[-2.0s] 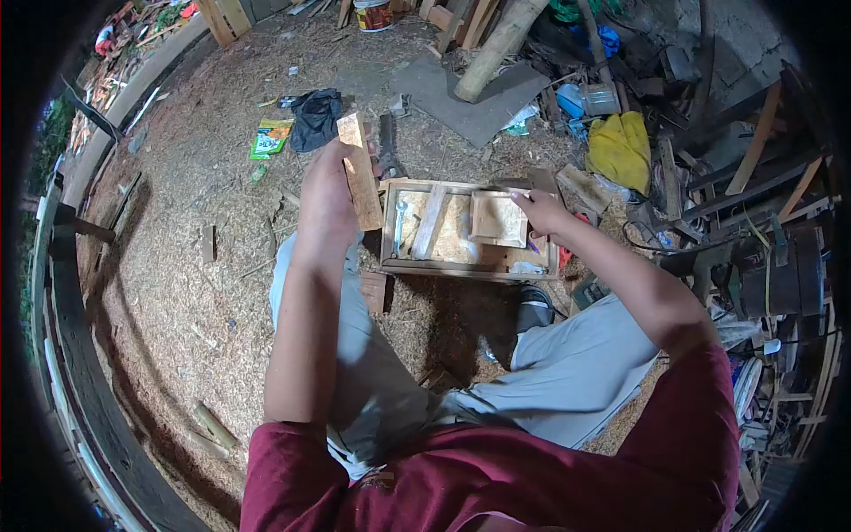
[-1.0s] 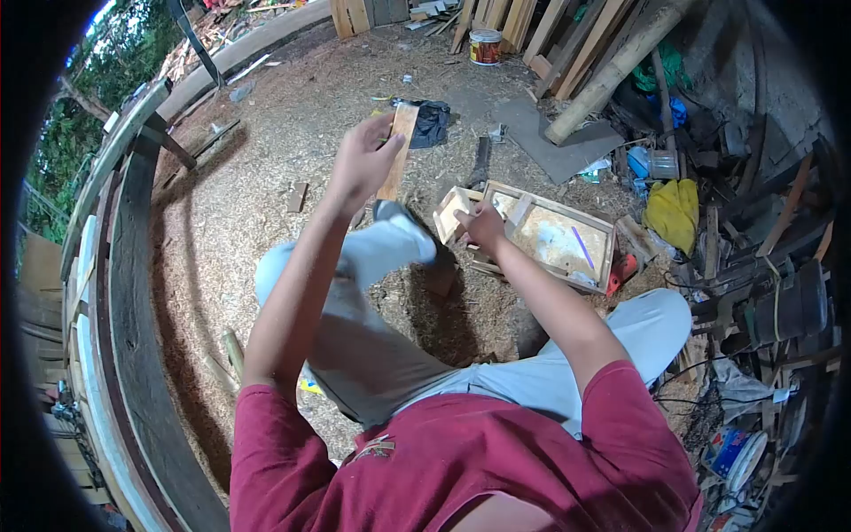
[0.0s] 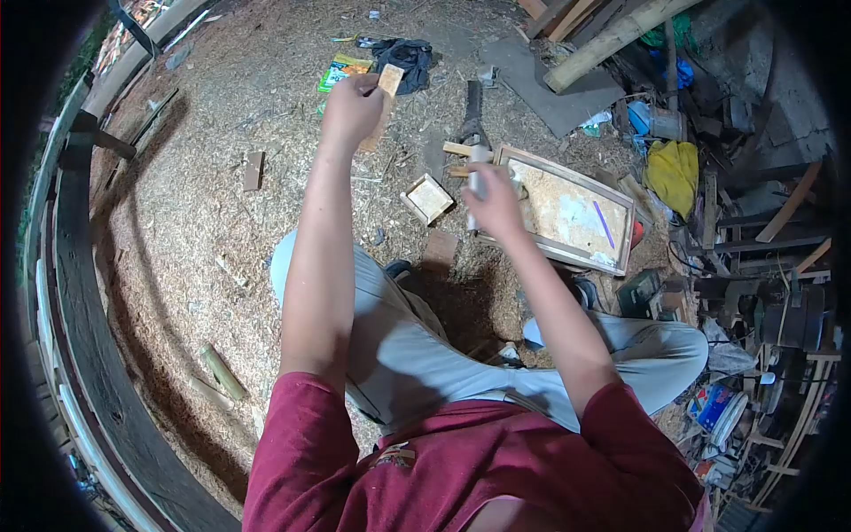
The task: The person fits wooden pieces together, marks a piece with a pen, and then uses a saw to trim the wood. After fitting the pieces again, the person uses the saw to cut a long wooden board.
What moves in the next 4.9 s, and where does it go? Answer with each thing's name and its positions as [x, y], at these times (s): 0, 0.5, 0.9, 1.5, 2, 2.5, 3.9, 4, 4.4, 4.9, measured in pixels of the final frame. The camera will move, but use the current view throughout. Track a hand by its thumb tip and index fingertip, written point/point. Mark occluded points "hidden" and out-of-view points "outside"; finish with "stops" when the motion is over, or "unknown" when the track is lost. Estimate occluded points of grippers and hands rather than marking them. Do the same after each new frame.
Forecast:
flat light-brown wooden plank: [383, 106] [352, 111] [345, 125] [461, 114] [552, 199] [530, 251] [541, 264] stops
small square wooden box: [427, 199] [423, 196] [419, 191] [537, 118] [584, 258] [550, 284] [561, 300] stops
pale grey wooden strip: [475, 184] [398, 229] stops
left hand: [382, 90]/[373, 78] [351, 95]/[348, 87] [339, 107]/[335, 108] [454, 90]/[459, 88] [545, 209]/[557, 203] [546, 282]/[542, 251] [557, 285]/[556, 263] [557, 285]/[557, 263] [556, 282]/[556, 262] [551, 283]/[547, 266]
right hand: [468, 190]/[473, 168] [412, 220]/[430, 204] [413, 216]/[433, 182] [544, 176]/[574, 115] [576, 308]/[617, 262] [547, 324]/[575, 284] [559, 335]/[581, 300] unknown

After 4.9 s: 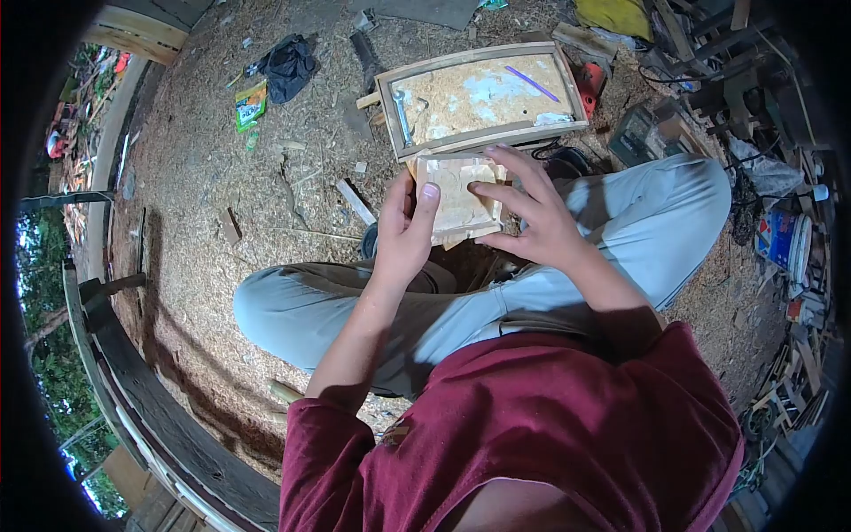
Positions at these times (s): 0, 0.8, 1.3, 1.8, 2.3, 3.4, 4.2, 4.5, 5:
flat light-brown wooden plank: [414, 170] [420, 182] [421, 180] [422, 184] [390, 181] [250, 106] [238, 85] [237, 78] [273, 65]
small square wooden box: [460, 196] [463, 197] [465, 196] [465, 194] [472, 184] [351, 170] [361, 168] stops
hand saw: [367, 61] [367, 61] [367, 61] [367, 61] [367, 61] [367, 61] [365, 62] [352, 60] outside
left hand: [433, 185]/[434, 167] [412, 184]/[430, 170] [415, 184]/[430, 170] [416, 185]/[431, 171] [369, 165]/[392, 152] [241, 109]/[252, 102] [232, 87]/[240, 76] [228, 79]/[239, 74] [262, 55]/[271, 58]
right hand: [487, 241]/[479, 190] [491, 234]/[477, 186] [492, 233]/[479, 186] [493, 232]/[480, 186] [492, 224]/[484, 181] [341, 167]/[337, 141] [381, 84]/[389, 74] [351, 77]/[365, 70] outside

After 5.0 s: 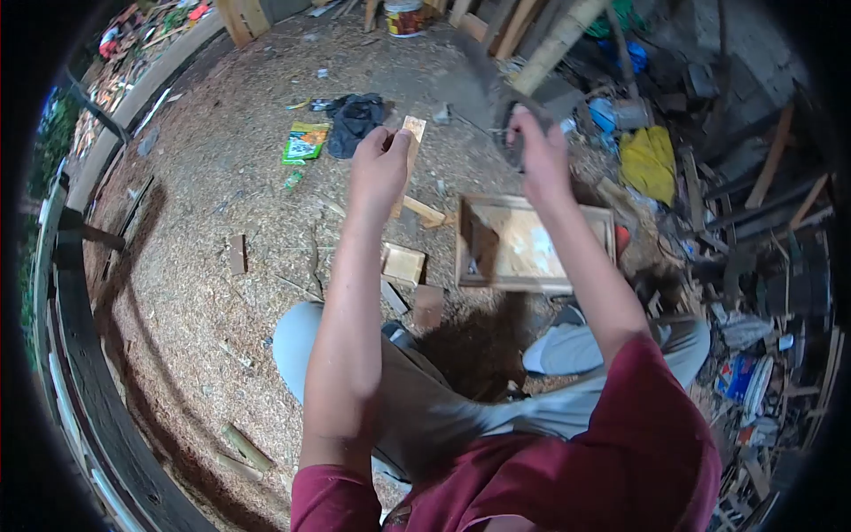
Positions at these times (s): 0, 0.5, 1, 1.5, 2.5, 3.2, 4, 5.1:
flat light-brown wooden plank: [408, 149] [590, 271] [591, 252] [584, 254] [616, 272] [606, 294] [610, 281] hidden
hand saw: [503, 104] [701, 310] [677, 304] [667, 311] [661, 317] [644, 300] [638, 297] [643, 303]
purple pen: [583, 245] [583, 245] [585, 252] [588, 259] [536, 245] stops
left hand: [405, 132]/[407, 138] [590, 267]/[582, 262] [580, 260]/[588, 249] [574, 259]/[589, 246] [615, 272]/[609, 265] [615, 263]/[612, 235] [614, 258]/[609, 230] unknown
right hand: [519, 109]/[517, 117] [687, 329]/[681, 340] [657, 333]/[653, 341] [648, 336]/[643, 344] [640, 335]/[634, 342] [627, 331]/[620, 338] stops

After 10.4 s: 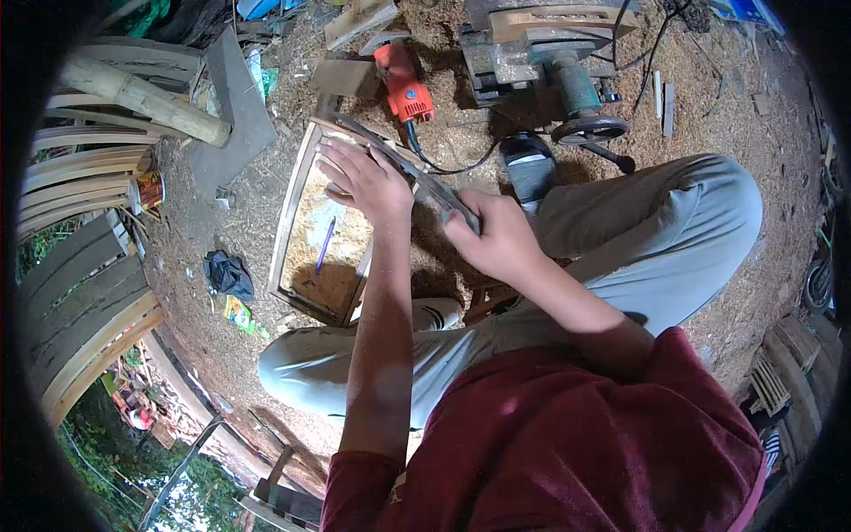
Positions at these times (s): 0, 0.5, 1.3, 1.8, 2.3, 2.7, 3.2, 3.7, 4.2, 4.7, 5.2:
hand saw: [412, 173] [431, 186] [421, 187] [405, 180] [411, 177] [408, 178] [419, 183] [392, 167] [403, 177] [419, 194] [393, 172]
right hand: [452, 219]/[464, 219] [471, 230]/[485, 235] [462, 223]/[481, 232] [445, 215]/[464, 220] [461, 214]/[478, 232] [459, 214]/[476, 235] [469, 222]/[483, 242] [447, 198]/[466, 218] [457, 213]/[476, 232] [469, 234]/[483, 255] [438, 209]/[452, 225]

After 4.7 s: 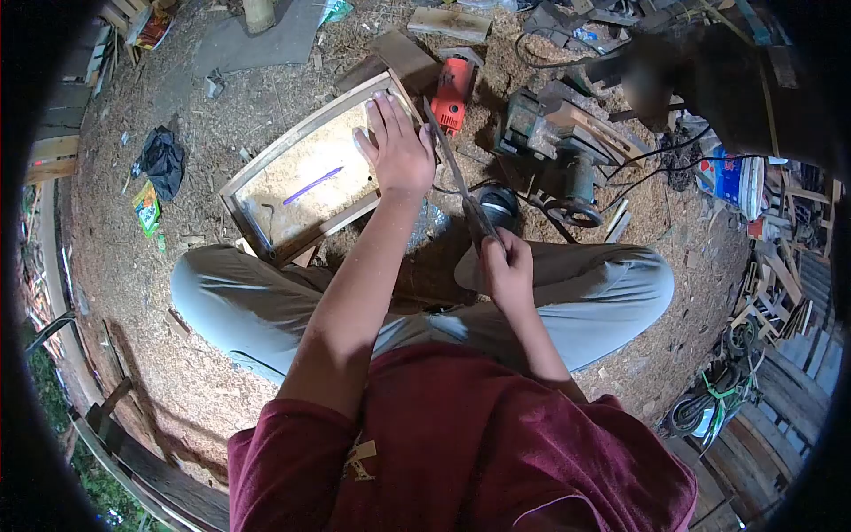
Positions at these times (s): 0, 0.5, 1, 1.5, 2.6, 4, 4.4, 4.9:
flat light-brown wooden plank: hidden hidden hidden hidden hidden [315, 103] [256, 124] [170, 441]
hand saw: [461, 186] [447, 157] [448, 159] [457, 185] [452, 170] [421, 46] [343, 57] [122, 331]
left hand: [423, 126]/[389, 97] [426, 128]/[389, 98] [424, 126]/[392, 98] [423, 126]/[391, 97] [424, 125]/[391, 97] [320, 109]/[317, 112] [254, 112]/[277, 125] [170, 450]/[176, 436]
right hand: [484, 236]/[484, 257] [465, 205]/[465, 224] [470, 209]/[471, 226] [475, 234]/[474, 253] [467, 219]/[468, 239] [471, 79]/[475, 84] [372, 83]/[380, 88] [142, 373]/[151, 391]

